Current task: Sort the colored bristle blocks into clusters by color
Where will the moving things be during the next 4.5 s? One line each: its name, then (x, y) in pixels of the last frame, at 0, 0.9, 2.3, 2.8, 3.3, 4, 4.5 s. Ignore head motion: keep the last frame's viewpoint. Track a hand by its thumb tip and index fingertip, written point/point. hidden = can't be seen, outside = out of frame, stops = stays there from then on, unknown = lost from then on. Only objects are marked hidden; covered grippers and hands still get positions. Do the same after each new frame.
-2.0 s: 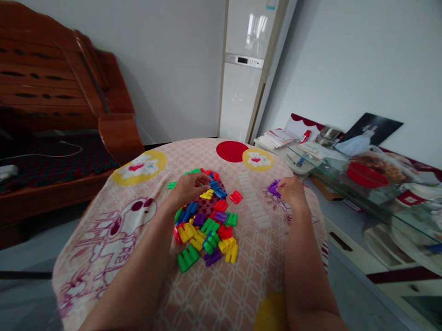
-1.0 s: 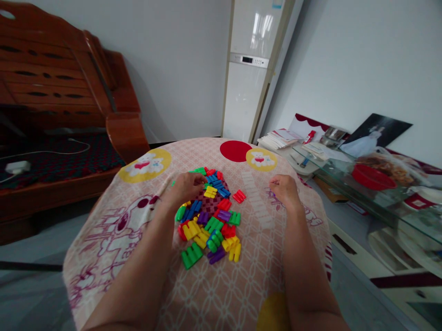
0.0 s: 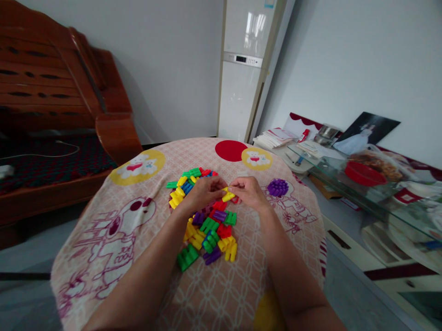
purple block: (219, 216) (217, 216) (286, 191) hidden hidden hidden hidden
purple block: (198, 219) (198, 219) (198, 219) (198, 219) (199, 219) (278, 186) (281, 192)
yellow block: (228, 195) hidden (235, 203) stops
left hand: (227, 194)/(227, 192) (198, 201)/(201, 201) (199, 196)/(199, 194) (196, 195)/(198, 192) (196, 193)/(197, 192) (196, 194)/(198, 191) (201, 195)/(201, 194)
right hand: (228, 189)/(228, 192) (221, 220)/(218, 214) (290, 194)/(287, 189) (290, 183)/(288, 175) (192, 226)/(192, 219) (285, 185)/(281, 181) (288, 194)/(283, 191)

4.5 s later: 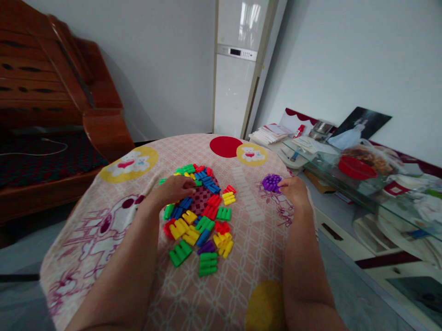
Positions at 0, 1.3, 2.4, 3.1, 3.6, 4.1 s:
purple block: (207, 247) (207, 247) (207, 247) (201, 253) (228, 219) (268, 187)
left hand: (194, 191)/(195, 190) (185, 182)/(187, 178) (165, 174)/(167, 172) (160, 179)/(162, 178) (167, 179)/(166, 177) (166, 178)/(166, 177)
right hand: (282, 188)/(277, 186) (200, 229)/(196, 222) (226, 184)/(222, 183) (204, 252)/(203, 253) (229, 215)/(230, 216) (275, 189)/(274, 192)

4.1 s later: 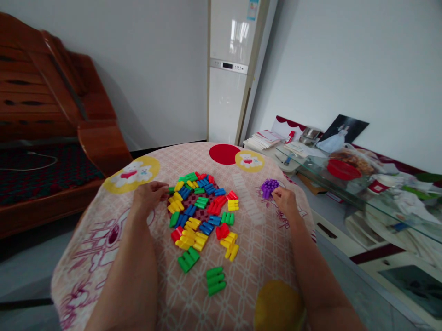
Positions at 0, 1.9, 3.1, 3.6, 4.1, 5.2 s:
left hand: (169, 188)/(169, 187) (162, 194)/(165, 187) (161, 193)/(167, 188) (164, 193)/(169, 188) (167, 190)/(170, 184) (175, 189)/(175, 184)
right hand: (274, 193)/(273, 196) (241, 215)/(244, 198) (214, 200)/(217, 185) (205, 193)/(202, 187) (229, 183)/(227, 185) (227, 186)/(225, 187)

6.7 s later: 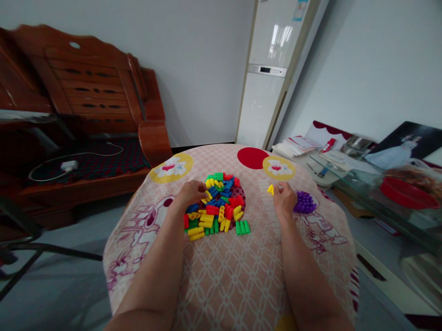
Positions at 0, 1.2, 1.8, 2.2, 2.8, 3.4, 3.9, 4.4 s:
yellow block: (207, 197) (239, 188) (273, 190) (270, 192) (273, 192) (273, 192) (273, 192) hidden
yellow block: (210, 183) (210, 183) (210, 183) (210, 183) (207, 181) (243, 190) (246, 198) (271, 191)
left hand: (204, 195)/(206, 194) (230, 192)/(230, 188) (206, 179)/(204, 177) (209, 187)/(214, 176) (209, 182)/(206, 179) (236, 195)/(243, 191) (241, 197)/(251, 196) (214, 178)/(216, 175)
right hand: (275, 186)/(277, 184) (246, 189)/(244, 195) (274, 192)/(275, 194) (273, 188)/(274, 192) (242, 194)/(241, 200) (240, 191)/(240, 198) (250, 196)/(247, 197) (272, 193)/(270, 193)

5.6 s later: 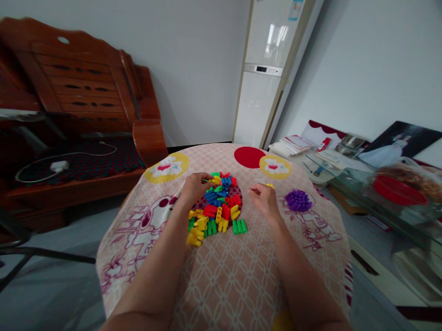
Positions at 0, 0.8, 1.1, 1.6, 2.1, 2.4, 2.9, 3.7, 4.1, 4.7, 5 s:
yellow block: (213, 182) (275, 181) (279, 190) (277, 192) (274, 193) (274, 193) (274, 193) hidden hidden hidden hidden
yellow block: (219, 214) (219, 214) (219, 214) (219, 214) (219, 214) (219, 214) (219, 204) (260, 189) (272, 197) stops
left hand: (211, 185)/(214, 182) (232, 189)/(237, 187) (230, 187)/(234, 186) (226, 185)/(229, 184) (215, 185)/(217, 183) (209, 202)/(211, 199) (211, 199)/(215, 196) (224, 190)/(225, 187) (221, 188)/(223, 186) (215, 183)/(215, 180) (210, 176)/(209, 174)
right hand: (248, 191)/(246, 191) (269, 183)/(271, 184) (274, 191)/(275, 194) (274, 196)/(274, 196) (278, 196)/(277, 190) (248, 193)/(246, 194) (220, 212)/(222, 212) (263, 184)/(261, 183) (277, 193)/(275, 195) (266, 185)/(264, 188) (216, 212)/(210, 210)

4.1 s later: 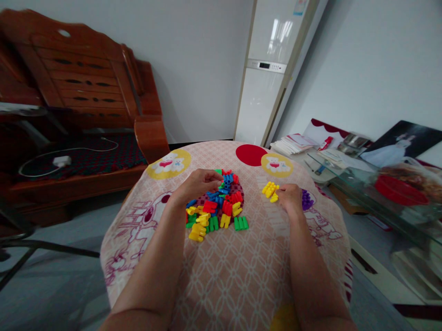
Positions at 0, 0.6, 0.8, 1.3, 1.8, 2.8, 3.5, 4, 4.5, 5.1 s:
yellow block: (203, 219) (203, 219) (203, 219) (215, 204) (232, 187) (278, 195) stops
left hand: (223, 184)/(225, 183) (218, 179)/(217, 177) (212, 173)/(211, 170) (214, 174)/(214, 173) (230, 190)/(234, 189) (231, 185)/(233, 183) (224, 182)/(225, 182) (214, 178)/(214, 177) (212, 176)/(213, 175) (210, 175)/(210, 174)
right hand: (278, 191)/(276, 193) (268, 183)/(266, 186) (218, 208)/(212, 206) (220, 206)/(215, 205) (236, 191)/(235, 189) (281, 195)/(279, 196) (276, 201)/(277, 202) (265, 194)/(263, 196) (201, 219)/(196, 206) (241, 208)/(237, 206)

